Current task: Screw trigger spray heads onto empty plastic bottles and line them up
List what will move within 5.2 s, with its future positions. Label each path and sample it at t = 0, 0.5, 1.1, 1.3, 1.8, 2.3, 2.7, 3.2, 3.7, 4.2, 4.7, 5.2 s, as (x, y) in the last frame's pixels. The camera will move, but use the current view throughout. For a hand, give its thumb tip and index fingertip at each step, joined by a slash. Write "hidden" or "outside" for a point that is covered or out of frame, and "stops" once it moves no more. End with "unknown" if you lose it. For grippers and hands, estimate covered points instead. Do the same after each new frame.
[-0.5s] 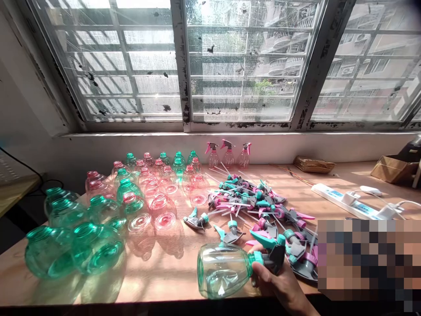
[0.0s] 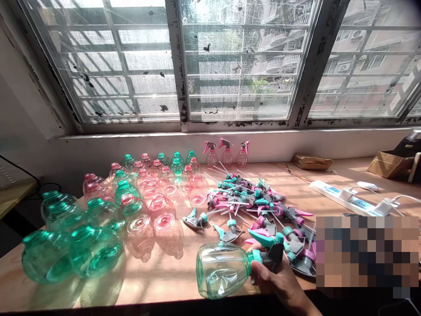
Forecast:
clear green plastic bottle: (222, 270) (224, 266) (229, 259) (226, 257) (225, 256) (226, 257) (227, 256) (227, 260) (226, 260) (225, 260) stops
teal and grey trigger spray head: (271, 255) (273, 252) (277, 249) (274, 249) (273, 249) (274, 248) (274, 248) (273, 247) (273, 247) (272, 249) stops
right hand: (251, 261)/(249, 257) (253, 258)/(249, 251) (254, 253)/(253, 253) (253, 254)/(249, 249) (253, 254)/(251, 258) (258, 251)/(248, 252) (255, 253)/(254, 258) (255, 252)/(249, 254) (254, 253)/(248, 248) (257, 254)/(253, 266) (254, 257)/(246, 252) (256, 257)/(251, 268)

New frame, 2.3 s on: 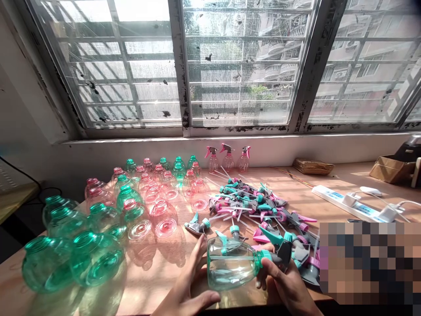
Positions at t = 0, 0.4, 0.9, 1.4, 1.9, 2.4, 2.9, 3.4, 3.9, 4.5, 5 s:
right hand: (263, 258)/(253, 259) (260, 260)/(259, 265) (260, 259)/(254, 261) (259, 260)/(252, 255) (263, 262)/(258, 274) (259, 264)/(251, 259) (261, 264)/(257, 276) (261, 263)/(260, 287) (261, 262)/(257, 272) (261, 263)/(257, 279) (262, 263)/(258, 276)

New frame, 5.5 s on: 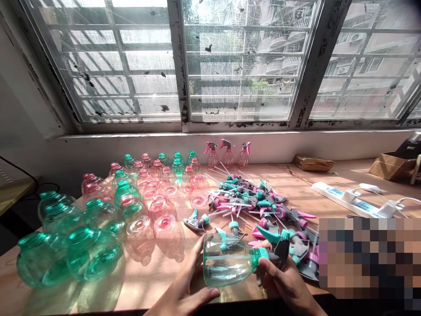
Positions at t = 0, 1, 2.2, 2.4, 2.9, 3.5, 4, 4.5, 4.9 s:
right hand: (260, 257)/(258, 274) (261, 258)/(252, 255) (260, 256)/(257, 272) (259, 257)/(253, 257) (261, 257)/(252, 251) (260, 257)/(254, 260) (258, 258)/(252, 251) (259, 257)/(251, 253) (258, 258)/(257, 270)

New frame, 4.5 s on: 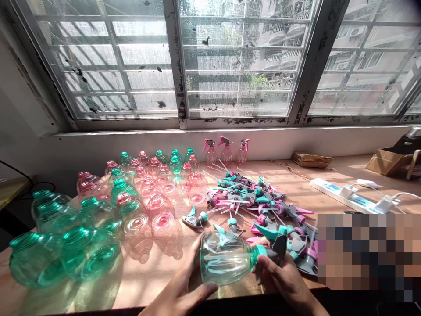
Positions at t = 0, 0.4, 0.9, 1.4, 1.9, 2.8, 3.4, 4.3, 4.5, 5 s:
right hand: (257, 254)/(250, 250) (257, 254)/(255, 266) (257, 254)/(250, 250) (256, 254)/(251, 248) (256, 254)/(251, 251) (256, 254)/(252, 249) (256, 254)/(255, 267) (256, 254)/(252, 247) (256, 254)/(252, 247) (258, 255)/(254, 251)

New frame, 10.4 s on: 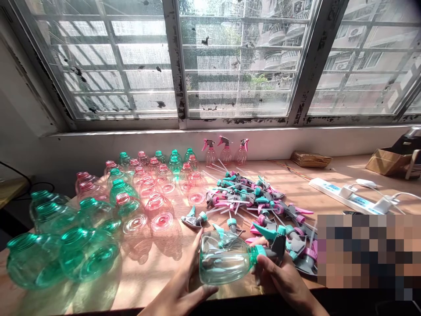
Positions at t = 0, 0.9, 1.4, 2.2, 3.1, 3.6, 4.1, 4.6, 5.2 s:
left hand: (211, 285)/(203, 232) (213, 290)/(205, 234) (212, 294)/(203, 234) (206, 287)/(205, 235) unknown
right hand: (256, 254)/(249, 249) (256, 255)/(250, 249) (257, 255)/(251, 249) (258, 251)/(252, 254) (261, 250)/(249, 241) (258, 252)/(251, 247) (258, 255)/(250, 249) (255, 258)/(253, 249) (257, 251)/(258, 256)

